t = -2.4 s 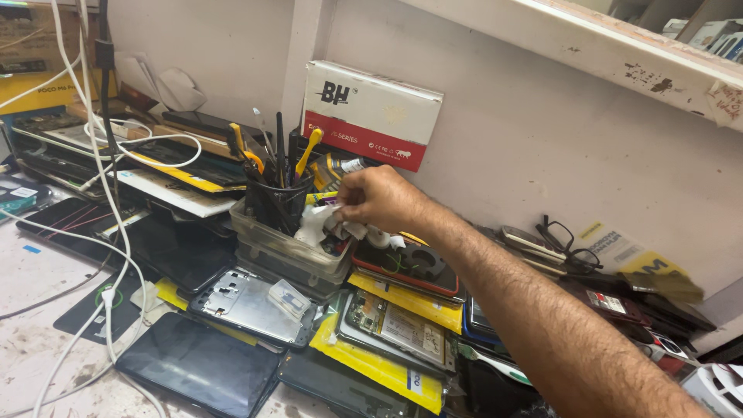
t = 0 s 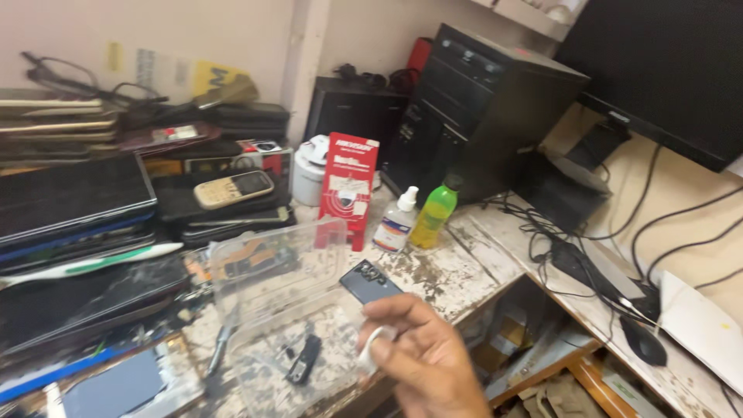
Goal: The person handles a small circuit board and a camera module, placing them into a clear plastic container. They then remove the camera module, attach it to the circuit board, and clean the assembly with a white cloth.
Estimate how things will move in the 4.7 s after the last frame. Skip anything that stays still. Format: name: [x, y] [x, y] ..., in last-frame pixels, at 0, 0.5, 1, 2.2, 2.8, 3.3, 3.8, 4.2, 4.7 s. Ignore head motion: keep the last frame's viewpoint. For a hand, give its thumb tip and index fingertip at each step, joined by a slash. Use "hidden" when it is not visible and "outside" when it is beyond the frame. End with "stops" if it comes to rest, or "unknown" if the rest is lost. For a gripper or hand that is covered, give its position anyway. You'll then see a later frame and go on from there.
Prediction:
small white cloth: [374, 346] [436, 190] [438, 181] [441, 185] [431, 189] [446, 193] [496, 270] [449, 304] [314, 399]
right hand: [379, 340]/[373, 321] [423, 190]/[427, 187] [432, 186]/[433, 185] [430, 188]/[431, 187] [416, 186]/[423, 196] [444, 189]/[442, 186] [485, 279]/[485, 264] [429, 291]/[418, 299] [307, 409]/[299, 394]

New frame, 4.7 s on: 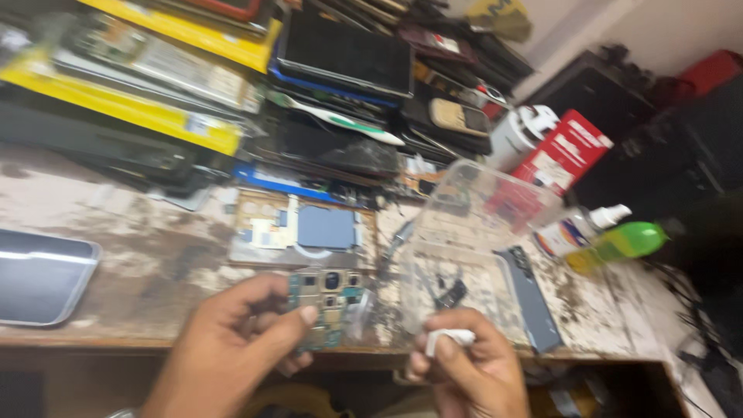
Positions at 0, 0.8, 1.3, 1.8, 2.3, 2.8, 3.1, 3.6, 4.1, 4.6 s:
small white cloth: [448, 339] [431, 341] [427, 335] [416, 331] [418, 323] [424, 330] [424, 328] [451, 332] [435, 335] [389, 333]
phone circuit board with cameras: [323, 308] [341, 337] [343, 341] [342, 343] [345, 343] [349, 346] stops
left hand: [303, 316]/[300, 302] [332, 347]/[335, 336] [337, 344]/[337, 339] [330, 345]/[339, 343] [333, 348]/[340, 345] [341, 349]/[339, 348] [339, 355]/[331, 354] [337, 356]/[333, 353] [339, 357]/[334, 353] [344, 360]/[331, 350]
right hand: [441, 343]/[434, 326] [432, 343]/[427, 324] [420, 341]/[424, 321] [403, 333]/[403, 315] [418, 327]/[419, 311] [416, 335]/[423, 317] [421, 339]/[431, 327] [455, 330]/[446, 317] [445, 334]/[442, 313] [400, 340]/[404, 323]

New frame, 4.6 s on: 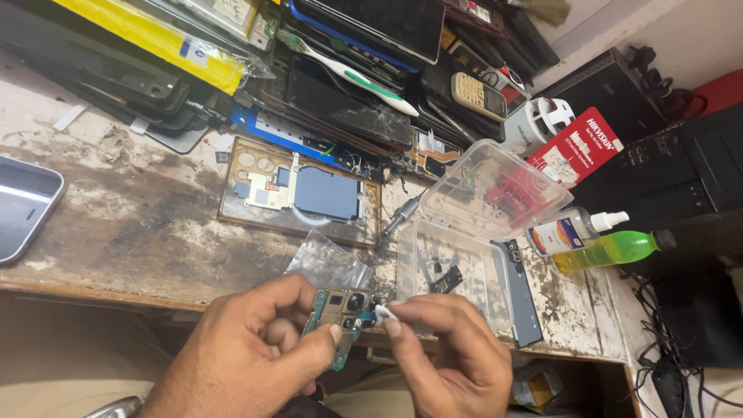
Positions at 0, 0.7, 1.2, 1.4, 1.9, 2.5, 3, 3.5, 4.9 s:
small white cloth: [385, 313] [382, 311] [388, 314] [375, 313] [377, 313] [378, 310] [357, 309] [358, 309] outside
right hand: [395, 322]/[402, 305] [390, 322]/[396, 309] [396, 321]/[403, 308] [386, 319]/[395, 308] [383, 322]/[391, 308] [385, 320]/[393, 307] [366, 320]/[374, 304] [366, 319]/[373, 305] outside

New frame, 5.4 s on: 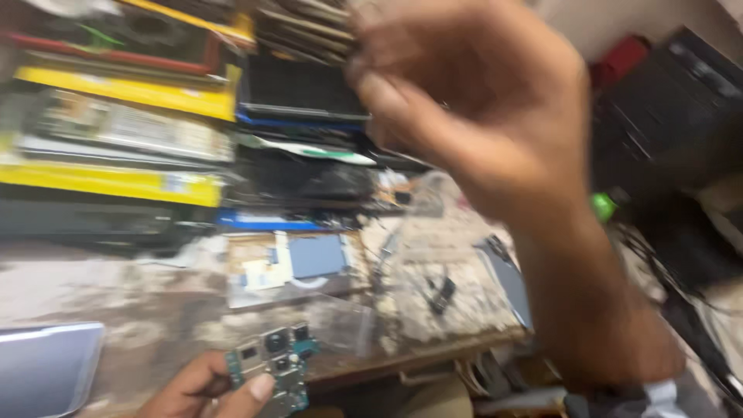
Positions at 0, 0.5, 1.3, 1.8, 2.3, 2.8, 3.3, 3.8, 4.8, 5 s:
phone circuit board with cameras: [272, 369] [377, 357] [401, 356] [398, 364] [383, 364] [415, 394] [379, 351] [379, 338] [402, 346] [395, 341]
small black camera module: [436, 287] [436, 287] [436, 287] [436, 287] [436, 287] [436, 287] hidden hidden [439, 326] [432, 337]
left hand: [264, 383]/[256, 373] [367, 370]/[357, 360] [403, 371]/[402, 358] [374, 384]/[370, 356] [368, 381]/[364, 357] [399, 374]/[406, 377] [372, 351]/[370, 342] [372, 347]/[371, 322] [366, 368]/[400, 338] [363, 365]/[400, 334]
right hand: [393, 109]/[396, 75] [474, 381]/[470, 352] [411, 381]/[406, 355] [416, 383]/[414, 356] [411, 382]/[412, 354] [432, 388]/[439, 390] [440, 282]/[449, 282] [428, 294]/[441, 289] [447, 334]/[448, 324] [446, 341]/[433, 334]

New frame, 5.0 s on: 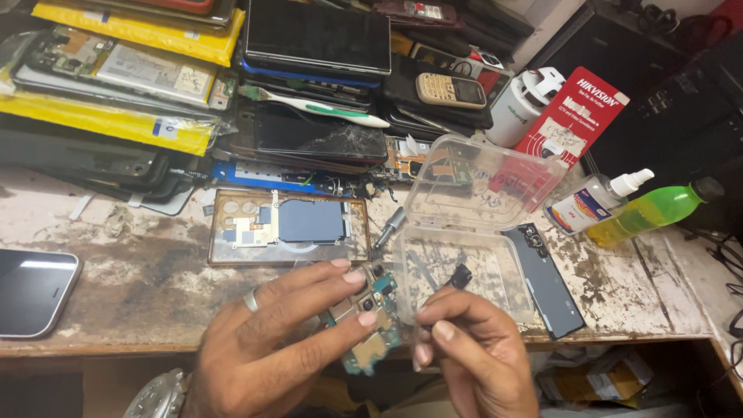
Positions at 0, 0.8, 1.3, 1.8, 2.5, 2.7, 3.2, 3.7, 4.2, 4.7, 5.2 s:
phone circuit board with cameras: [365, 319] [366, 327] [359, 310] [359, 306] [365, 309] [366, 311] [365, 313] [363, 315] stops
small black camera module: [423, 324] hidden hidden [419, 326] [402, 321] [398, 321] [397, 322] [394, 321] [393, 322] [395, 325] [394, 328]
left hand: [328, 340]/[365, 312] [324, 317]/[354, 284] [358, 327]/[364, 305] [362, 315]/[363, 295] [374, 328]/[379, 295] [378, 332]/[378, 295] [380, 333]/[380, 299] [376, 337]/[380, 299] [376, 337]/[379, 298] [378, 340]/[385, 299] [377, 342]/[385, 310]
right hand: [441, 331]/[427, 321] [388, 340]/[382, 336] [380, 335]/[381, 333] [427, 336]/[435, 317] [408, 332]/[418, 313] [404, 333]/[415, 313] [403, 333]/[416, 315] [397, 335]/[410, 321] [396, 336]/[410, 324] [395, 338]/[409, 329] [400, 340]/[420, 326]

